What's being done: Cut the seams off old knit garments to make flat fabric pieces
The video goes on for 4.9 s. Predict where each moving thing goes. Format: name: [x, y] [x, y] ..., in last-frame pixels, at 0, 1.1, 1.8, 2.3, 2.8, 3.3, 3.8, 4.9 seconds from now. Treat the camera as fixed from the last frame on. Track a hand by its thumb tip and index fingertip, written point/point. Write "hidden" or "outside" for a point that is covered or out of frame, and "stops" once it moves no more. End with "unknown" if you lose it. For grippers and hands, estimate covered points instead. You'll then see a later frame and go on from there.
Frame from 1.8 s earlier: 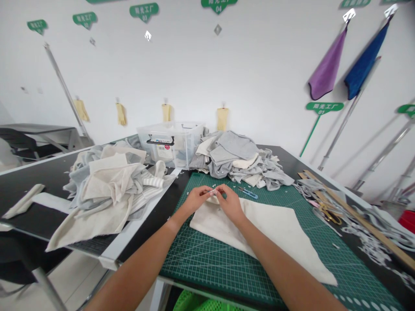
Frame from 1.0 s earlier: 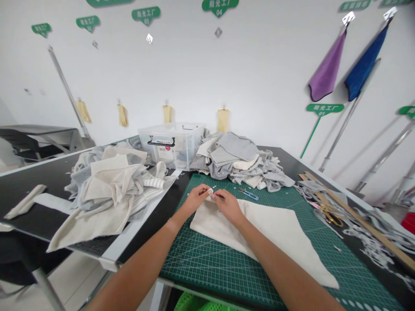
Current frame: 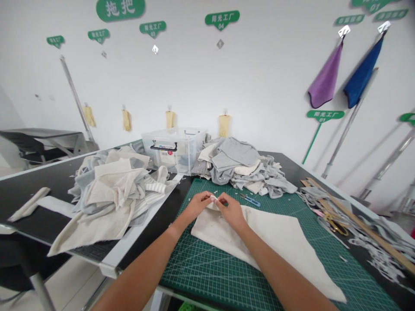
cream knit fabric piece: [264, 238] [262, 238] [252, 240] [251, 238] [251, 240] stops
blue thread snips: [252, 200] [252, 200] [251, 200] [241, 194] [227, 192] [229, 195] [233, 196] hidden
right hand: [217, 199]/[219, 204] [218, 197]/[217, 198] [254, 202]/[258, 200] [240, 197]/[241, 196] [228, 195]/[225, 193] [228, 192]/[229, 195] [232, 190]/[227, 193] unknown

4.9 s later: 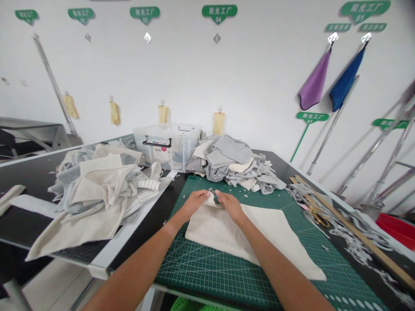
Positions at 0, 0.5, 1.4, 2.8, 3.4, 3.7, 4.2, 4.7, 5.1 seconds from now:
blue thread snips: hidden [215, 195] [215, 196] [218, 197] [220, 192] [224, 190] [225, 190] [226, 187] [238, 181]
left hand: [210, 194]/[213, 197] [211, 193]/[211, 199] [211, 195]/[210, 201] [211, 195]/[211, 200] [209, 193]/[210, 196] [203, 192]/[204, 192] [198, 194]/[200, 190] [195, 193]/[196, 189] [193, 192]/[197, 189]

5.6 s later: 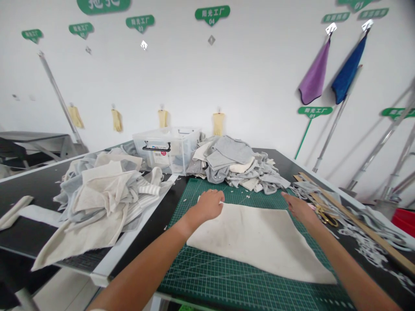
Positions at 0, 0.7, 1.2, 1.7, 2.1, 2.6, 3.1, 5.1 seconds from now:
blue thread snips: [264, 192] [299, 203] [299, 200] [301, 198] [300, 199] [297, 200] stops
left hand: [221, 203]/[223, 202] [276, 210]/[271, 204] [276, 212]/[277, 208] [279, 208]/[277, 209] [281, 210]/[277, 210] [276, 210]/[278, 209] [276, 209]/[276, 208] [271, 207]/[272, 207]

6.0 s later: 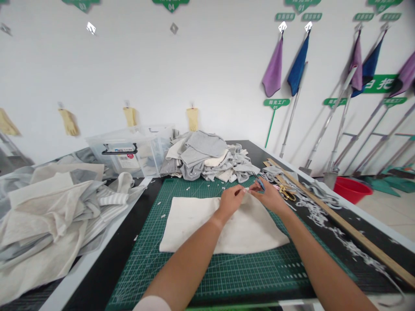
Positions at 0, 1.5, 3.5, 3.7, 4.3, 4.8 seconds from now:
blue thread snips: [261, 183] [257, 187] hidden [249, 189] stops

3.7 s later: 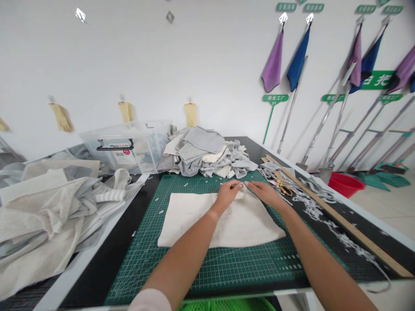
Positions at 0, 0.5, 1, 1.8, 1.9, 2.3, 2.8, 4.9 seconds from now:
cream knit fabric piece: [220, 221] [220, 222] [220, 222] [219, 221] [219, 221] [220, 221] [220, 221] [231, 209]
blue thread snips: [247, 185] [247, 186] [246, 186] [246, 186] [246, 186] [248, 183] [254, 184] [267, 176]
left hand: [242, 185]/[243, 185] [244, 185]/[243, 190] [243, 186]/[243, 189] [242, 185]/[242, 188] [243, 185]/[242, 189] [242, 185]/[242, 188] [242, 185]/[240, 185] [182, 195]/[180, 197]
right hand: [247, 184]/[255, 193] [246, 186]/[254, 194] [246, 186]/[253, 194] [244, 185]/[254, 194] [245, 185]/[253, 194] [247, 180]/[250, 191] [245, 184]/[246, 187] [257, 177]/[263, 180]

